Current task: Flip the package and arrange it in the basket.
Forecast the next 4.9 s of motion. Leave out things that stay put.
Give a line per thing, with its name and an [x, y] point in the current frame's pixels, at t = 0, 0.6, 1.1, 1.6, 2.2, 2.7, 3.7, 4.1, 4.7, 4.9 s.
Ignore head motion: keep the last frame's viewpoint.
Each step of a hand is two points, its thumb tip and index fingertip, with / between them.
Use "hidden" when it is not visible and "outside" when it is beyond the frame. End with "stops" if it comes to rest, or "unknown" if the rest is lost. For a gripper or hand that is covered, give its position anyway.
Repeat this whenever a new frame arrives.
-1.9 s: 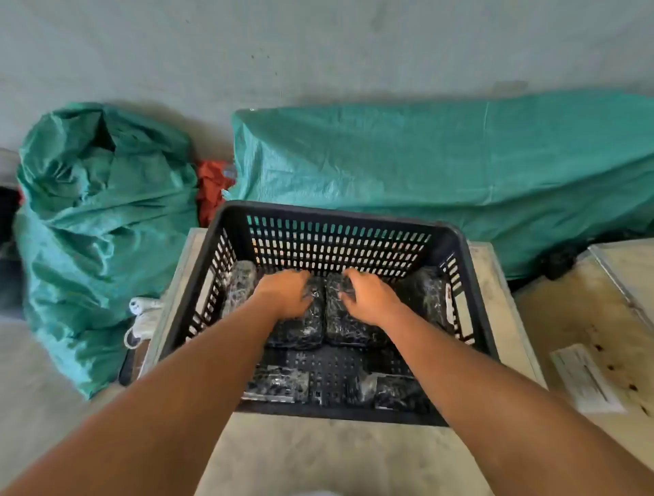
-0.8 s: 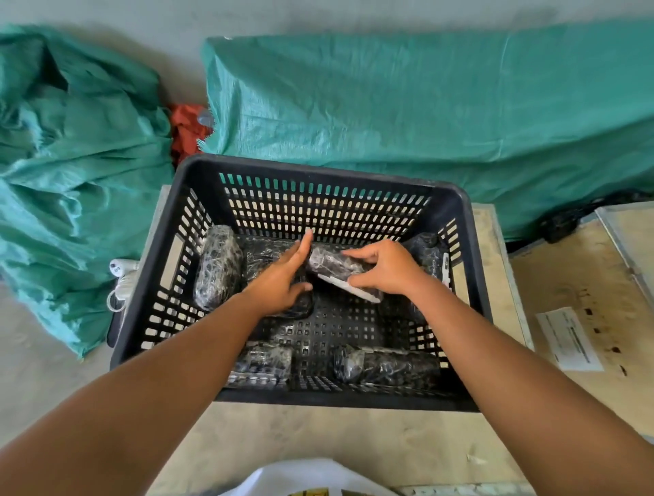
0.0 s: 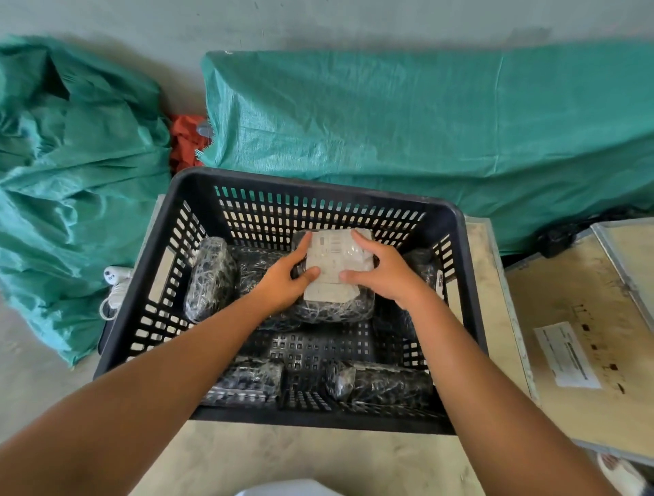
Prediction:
black wrapped package with white label: [333, 276] [344, 294] [343, 295] [342, 299] [342, 299] [342, 299] hidden hidden hidden hidden
dark gray package with white label: [419, 286] [419, 286] [419, 286] [400, 287] [407, 290] [402, 265] [349, 281] [343, 277] [343, 273] [341, 321]
film-wrapped package with white label: [380, 385] [380, 385] [380, 385] [380, 385] [380, 385] [380, 385] [380, 385] [380, 385] [380, 385] [372, 374]
left hand: [320, 270]/[308, 232] [333, 318]/[321, 269] [333, 314]/[338, 278] [334, 316]/[339, 279] [353, 323]/[359, 262] [379, 288]/[401, 228] [346, 302]/[336, 240] [332, 291]/[328, 238] [346, 318]/[358, 274] [343, 393]/[368, 355]
right hand: [340, 279]/[352, 233] [354, 288]/[359, 260] [384, 276]/[396, 249] [377, 309]/[394, 266] [395, 283]/[416, 248] [459, 208]/[463, 188] [358, 310]/[378, 253] [351, 301]/[369, 247] [377, 340]/[381, 293] [398, 400]/[384, 353]

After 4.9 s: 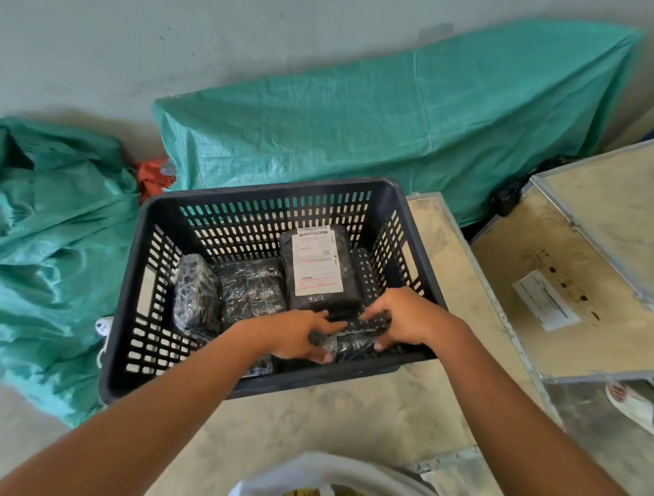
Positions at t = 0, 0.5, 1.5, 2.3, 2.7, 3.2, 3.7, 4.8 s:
film-wrapped package with white label: [355, 341] [356, 332] [336, 249] [323, 248] [321, 256] stops
left hand: [329, 358]/[346, 323] [334, 346]/[349, 308] [290, 201]/[297, 167] [316, 268]/[296, 218] [308, 272]/[293, 227] [305, 267]/[292, 235] [164, 290]/[166, 263] [141, 310]/[146, 255]
right hand: [377, 352]/[360, 317] [380, 311]/[373, 295] [351, 270]/[356, 209] [328, 251]/[333, 210] [328, 260]/[332, 221] [335, 258]/[335, 228] [242, 288]/[234, 270] [250, 320]/[236, 283]

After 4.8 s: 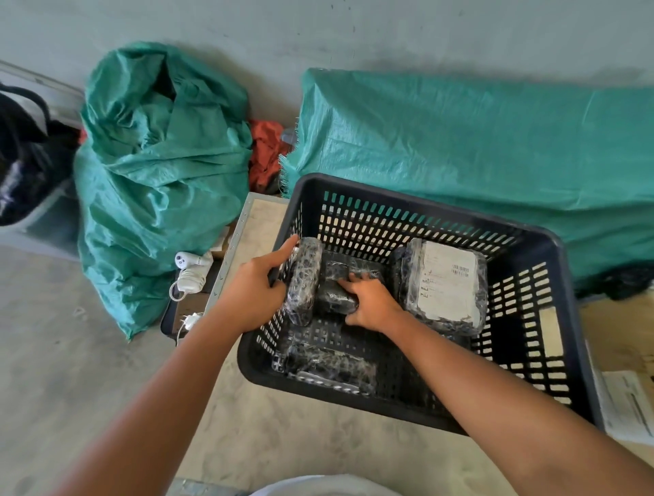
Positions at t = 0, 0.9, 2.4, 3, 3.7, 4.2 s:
black wrapped package with white label: [345, 286] [418, 300] [360, 280] [358, 282] [360, 289] [359, 310]
film-wrapped package with white label: [304, 279] [315, 269] [315, 269] [315, 269] [315, 293] [299, 286]
left hand: [273, 283]/[298, 233] [375, 317]/[390, 243] [342, 302]/[342, 256] [328, 307]/[341, 263] [344, 254]/[353, 222] [283, 268]/[285, 234]
right hand: [346, 321]/[340, 277] [440, 261]/[429, 230] [357, 306]/[372, 265] [370, 311]/[374, 272] [363, 298]/[367, 279] [288, 295]/[301, 257]

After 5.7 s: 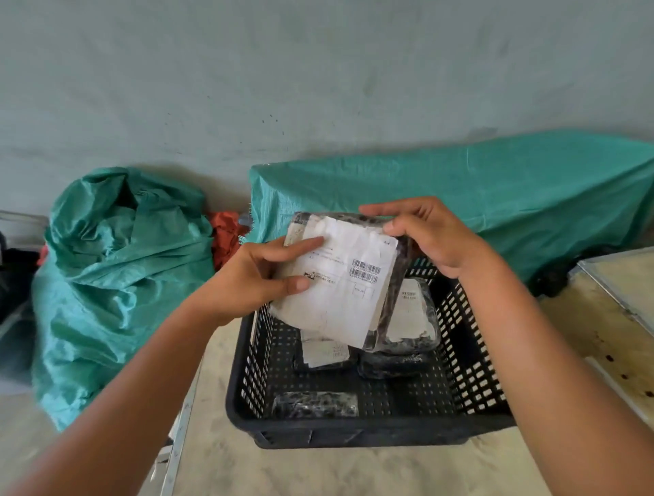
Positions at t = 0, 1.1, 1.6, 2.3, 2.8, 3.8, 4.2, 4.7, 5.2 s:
film-wrapped package with white label: [339, 279] [329, 307] [332, 305] [330, 304] [351, 341] stops
film-wrapped package with white label: [315, 405] [315, 405] [315, 405] [315, 405] [318, 398] [326, 374] [335, 301] [352, 272] [330, 299]
left hand: [308, 285]/[321, 238] [311, 317]/[317, 284] [308, 327]/[314, 295] [309, 328]/[308, 294] [308, 393]/[324, 367] [304, 369]/[333, 341] [306, 277]/[335, 249] [331, 302]/[325, 229] [318, 310]/[305, 275]
right hand: [380, 229]/[361, 215] [329, 330]/[341, 289] [328, 329]/[338, 294] [331, 330]/[341, 297] [352, 404]/[338, 383] [352, 364]/[343, 353] [373, 321]/[368, 289] [386, 282]/[384, 244] [349, 301]/[346, 272]

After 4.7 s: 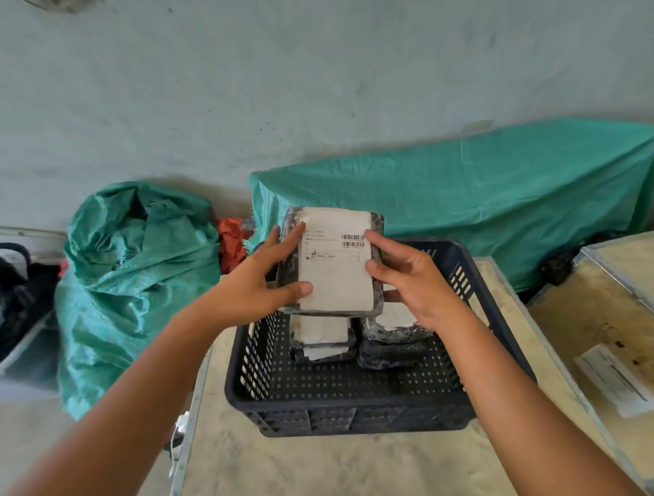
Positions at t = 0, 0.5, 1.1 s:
film-wrapped package with white label: [333, 261] [326, 293] [326, 305]
left hand: [312, 288]/[305, 222] [312, 303]/[301, 271] [314, 317]/[310, 281]
right hand: [365, 268]/[362, 234] [342, 294]/[339, 266] [339, 307]/[338, 282]

